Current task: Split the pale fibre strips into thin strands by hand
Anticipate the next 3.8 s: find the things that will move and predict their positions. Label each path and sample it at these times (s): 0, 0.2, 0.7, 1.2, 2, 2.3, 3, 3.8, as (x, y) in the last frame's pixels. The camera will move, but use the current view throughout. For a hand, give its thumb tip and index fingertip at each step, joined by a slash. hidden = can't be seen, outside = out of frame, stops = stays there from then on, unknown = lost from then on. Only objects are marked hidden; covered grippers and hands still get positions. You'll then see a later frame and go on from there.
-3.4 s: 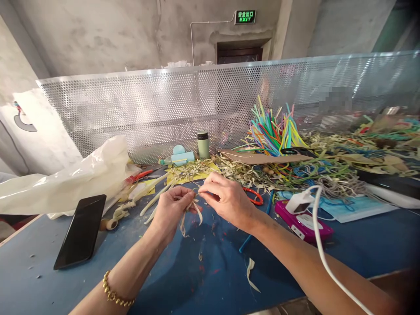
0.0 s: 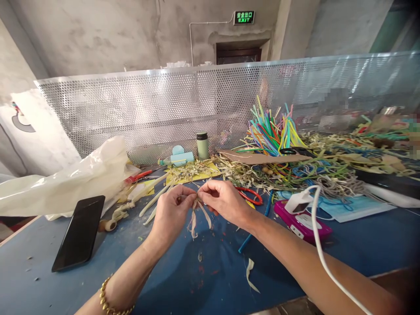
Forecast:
knotted pale fibre strips: (196, 201) (194, 197) (187, 193) (189, 195) (200, 206) (191, 198) (198, 203) (191, 198)
left hand: (195, 195)/(197, 198) (191, 191)/(193, 195) (184, 184)/(184, 189) (182, 187)/(184, 193) (206, 198)/(206, 203) (196, 190)/(193, 195) (203, 196)/(204, 199) (196, 194)/(194, 196)
right hand: (200, 195)/(199, 201) (200, 191)/(198, 193) (207, 184)/(208, 191) (210, 181)/(212, 189) (205, 183)/(204, 189) (206, 183)/(206, 191) (202, 188)/(202, 192) (221, 166)/(218, 169)

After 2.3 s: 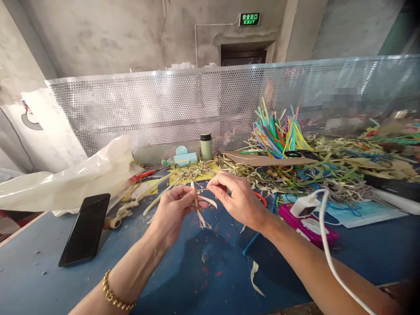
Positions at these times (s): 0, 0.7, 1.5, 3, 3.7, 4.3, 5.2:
knotted pale fibre strips: (196, 199) (203, 204) (196, 198) (168, 183) (179, 185) (185, 189) (190, 191)
scissors with red and yellow handles: (256, 199) (256, 199) (256, 199) (242, 235) (213, 211) (219, 204) (222, 205)
left hand: (201, 191)/(198, 195) (208, 197)/(208, 199) (201, 194)/(198, 197) (173, 177)/(173, 176) (184, 180)/(182, 183) (190, 187)/(188, 192) (193, 188)/(192, 192)
right hand: (211, 184)/(211, 192) (207, 189)/(207, 193) (226, 167)/(223, 170) (231, 238)/(228, 230) (197, 215)/(204, 207) (208, 212)/(212, 190) (211, 210)/(213, 187)

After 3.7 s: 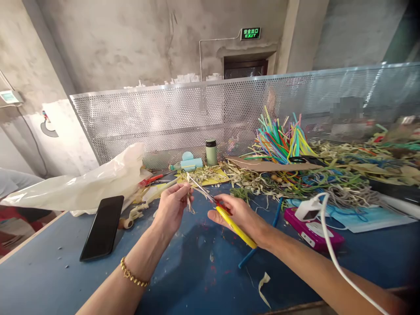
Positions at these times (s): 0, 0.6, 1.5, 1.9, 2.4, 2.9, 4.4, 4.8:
knotted pale fibre strips: (189, 188) (194, 191) (199, 193) (197, 189) (196, 190) (195, 190) (201, 195) (202, 194)
scissors with red and yellow handles: (221, 211) (226, 205) (229, 206) (236, 198) (238, 200) stops
left hand: (193, 183)/(191, 186) (199, 190)/(197, 195) (202, 191)/(200, 194) (202, 191)/(201, 189) (200, 188)/(198, 190) (200, 188)/(198, 190) (208, 198)/(208, 202) (208, 197)/(209, 200)
right hand: (206, 215)/(212, 209) (215, 214)/(219, 193) (218, 212)/(220, 191) (228, 202)/(230, 185) (235, 201)/(231, 186) (236, 202)/(231, 186) (235, 202)/(228, 187) (237, 205)/(229, 187)

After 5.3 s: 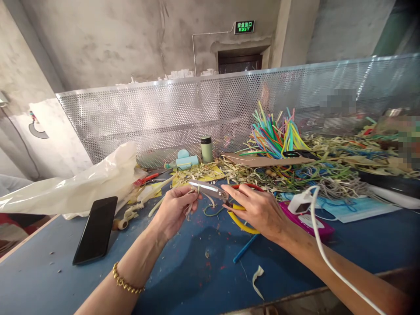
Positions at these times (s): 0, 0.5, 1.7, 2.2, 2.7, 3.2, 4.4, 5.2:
knotted pale fibre strips: (198, 192) (196, 188) (198, 193) (195, 189) (190, 189) (177, 188) (181, 184) (200, 198)
scissors with red and yellow handles: (231, 200) (233, 196) (232, 209) (230, 193) (216, 180) (222, 190) (220, 194) (220, 189)
left hand: (202, 195)/(203, 197) (198, 185)/(202, 189) (202, 191)/(204, 195) (201, 190)/(199, 185) (195, 188)/(191, 192) (179, 179)/(174, 182) (184, 181)/(180, 180) (209, 200)/(205, 191)
right hand: (229, 204)/(222, 186) (222, 200)/(220, 192) (221, 219)/(216, 209) (220, 198)/(221, 194) (212, 187)/(210, 177) (208, 192)/(213, 193) (207, 197)/(211, 193) (209, 197)/(212, 183)

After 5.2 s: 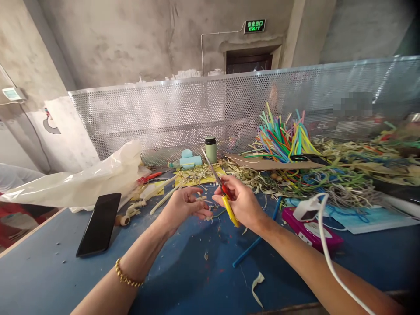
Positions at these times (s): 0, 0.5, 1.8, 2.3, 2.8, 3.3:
knotted pale fibre strips: (201, 199) (212, 201) (192, 192) (194, 194) (188, 191) (162, 170)
scissors with red and yellow handles: (222, 191) (228, 189) (227, 198) (228, 200) (235, 186) (215, 239)
left hand: (210, 202)/(207, 192) (216, 204)/(217, 200) (188, 193)/(191, 195) (190, 194)/(192, 197) (187, 188)/(188, 190) (166, 174)/(166, 176)
right hand: (211, 199)/(215, 184) (214, 194)/(218, 181) (219, 208)/(223, 194) (218, 207)/(222, 195) (226, 186)/(230, 180) (212, 241)/(211, 236)

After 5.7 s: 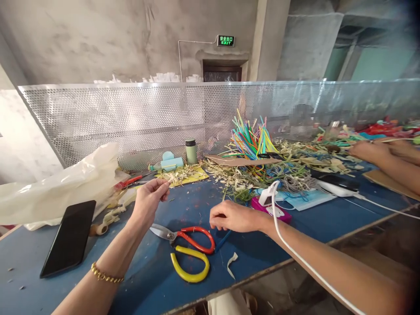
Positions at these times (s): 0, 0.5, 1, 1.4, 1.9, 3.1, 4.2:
knotted pale fibre strips: (170, 179) (177, 182) (186, 191) (181, 189) (181, 188) (182, 190) (181, 187)
left hand: (172, 183)/(170, 187) (178, 186)/(175, 189) (184, 186)/(188, 194) (185, 188)/(186, 192) (180, 183)/(182, 186) (183, 190)/(182, 198) (184, 190)/(183, 194)
right hand: (214, 222)/(215, 231) (192, 180)/(194, 185) (188, 187)/(194, 191) (187, 182)/(191, 190) (184, 192)/(186, 197) (188, 191)/(189, 195) (188, 194)/(186, 200)

